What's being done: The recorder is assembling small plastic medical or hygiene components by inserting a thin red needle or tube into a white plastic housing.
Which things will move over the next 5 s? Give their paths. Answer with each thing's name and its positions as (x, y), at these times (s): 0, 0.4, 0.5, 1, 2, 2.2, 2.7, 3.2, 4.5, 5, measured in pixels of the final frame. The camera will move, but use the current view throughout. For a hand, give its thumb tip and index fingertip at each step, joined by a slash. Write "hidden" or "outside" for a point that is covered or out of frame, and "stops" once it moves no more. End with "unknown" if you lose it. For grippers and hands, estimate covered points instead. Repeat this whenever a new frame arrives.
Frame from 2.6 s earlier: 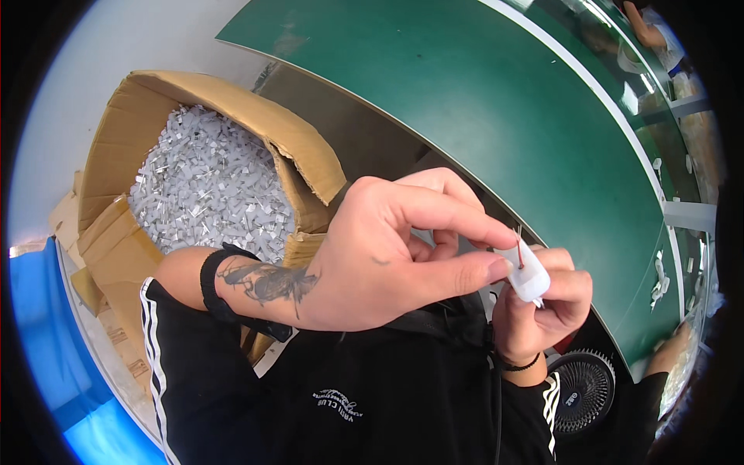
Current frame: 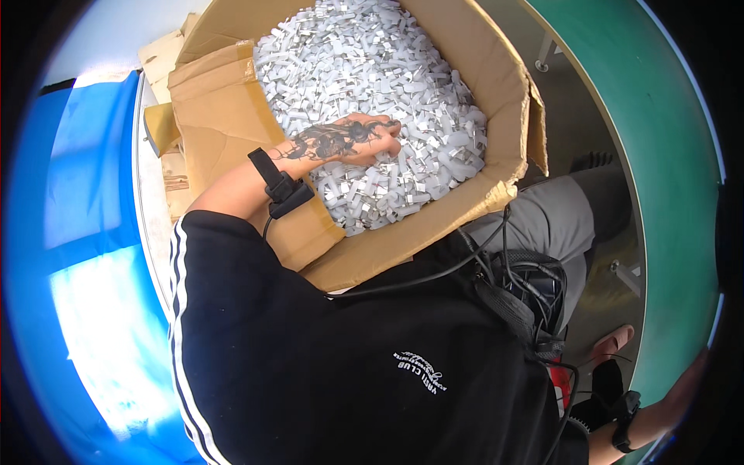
white plastic housing with red wire: hidden hidden hidden (416, 116) (659, 352) (660, 354) (663, 355) (666, 365) (685, 372) hidden
left hand: (374, 156)/(397, 151) (380, 158)/(390, 149) (380, 158)/(391, 150) (416, 134)/(416, 124) (643, 338)/(676, 331) (649, 322)/(674, 325) (633, 312)/(673, 329) (651, 375)/(682, 360) (644, 409)/(666, 413) outside

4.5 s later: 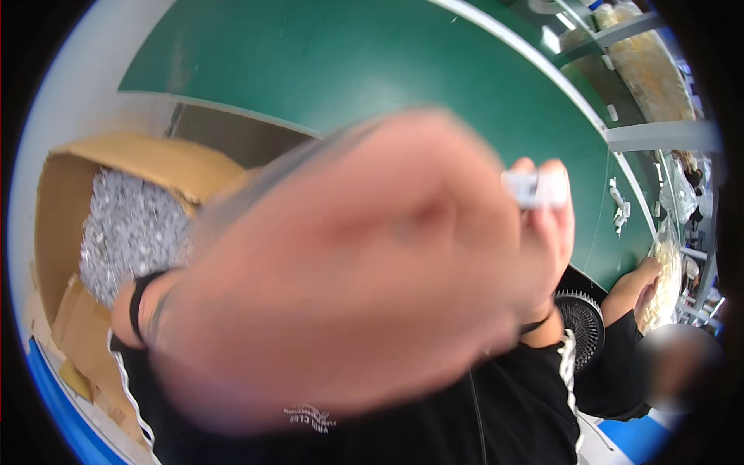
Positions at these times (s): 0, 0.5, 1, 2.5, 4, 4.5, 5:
small white insert with thin red wire: hidden hidden hidden (413, 288) (512, 233) (521, 231) (434, 352)
translucent white plastic housing: hidden hidden hidden hidden hidden (134, 202) (399, 265)
left hand: (453, 327)/(495, 301) (125, 457)/(110, 447) (190, 286)/(187, 274) (350, 303)/(355, 293) (182, 247)/(179, 237) (143, 208)/(139, 189) (357, 298)/(357, 296)
right hand: (549, 202)/(535, 181) (550, 64)/(544, 64) (601, 203)/(608, 168) (413, 283)/(404, 271) (518, 228)/(509, 221) (515, 235)/(508, 222) (426, 349)/(427, 335)

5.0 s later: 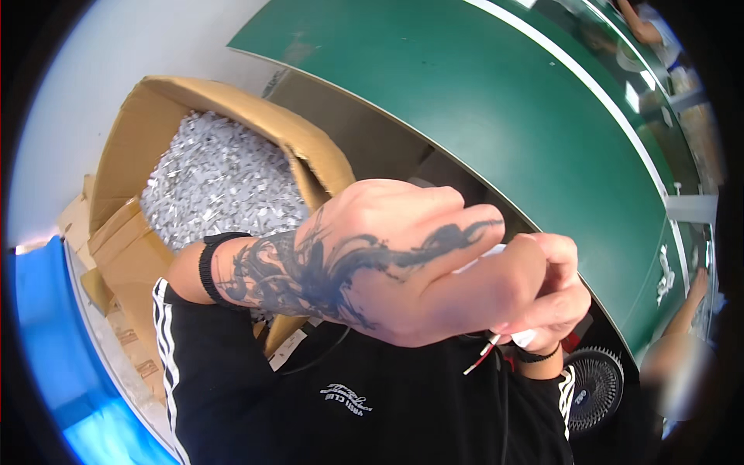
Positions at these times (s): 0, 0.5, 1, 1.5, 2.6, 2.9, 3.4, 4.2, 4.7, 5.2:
small white insert with thin red wire: (498, 341) (571, 281) (559, 268) (554, 270) (540, 273) (541, 289) (554, 311) (567, 312) (574, 312) hidden
translucent white plastic housing: (491, 252) (538, 282) (526, 243) (523, 245) (520, 260) (523, 278) (542, 298) (583, 322) (566, 305) (572, 314)
left hand: (444, 275)/(451, 269) (498, 312)/(555, 265) (511, 273)/(543, 215) (506, 274)/(540, 219) (497, 258)/(538, 236) (500, 275)/(544, 252) (517, 299)/(554, 273) (559, 320)/(589, 306) (530, 299)/(551, 289) (544, 303)/(571, 288)
right hand: (490, 338)/(496, 323) (565, 293)/(543, 284) (550, 265)/(570, 249) (545, 268)/(565, 253) (534, 275)/(557, 258) (531, 286)/(553, 274) (526, 293)/(550, 293) (556, 318)/(571, 313) (557, 303)/(569, 302) (553, 304)/(564, 300)

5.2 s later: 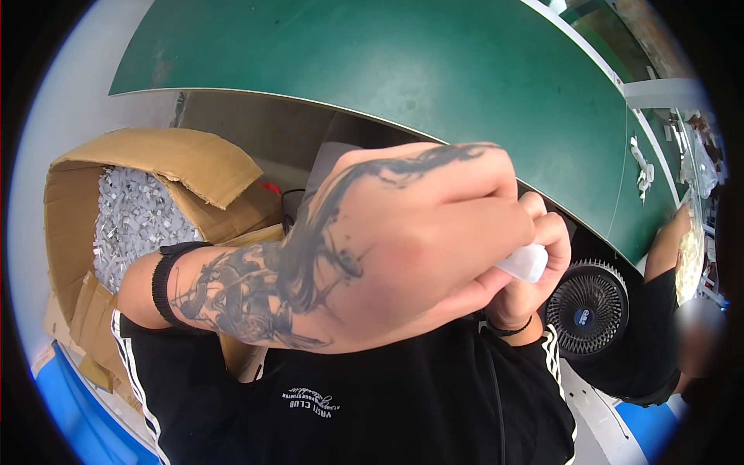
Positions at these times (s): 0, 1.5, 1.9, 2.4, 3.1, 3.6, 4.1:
small white insert with thin red wire: hidden (206, 277) (160, 239) (273, 236) (327, 206) (491, 137) (502, 143)
left hand: (479, 258)/(507, 234) (205, 284)/(201, 275) (157, 265)/(159, 256) (245, 277)/(231, 251) (163, 250)/(165, 236) (193, 255)/(187, 256) (175, 259)/(176, 250)
right hand: (497, 251)/(511, 243) (616, 160)/(612, 112) (358, 264)/(340, 189) (288, 237)/(277, 227) (331, 198)/(334, 195) (501, 143)/(484, 134) (507, 151)/(494, 146)

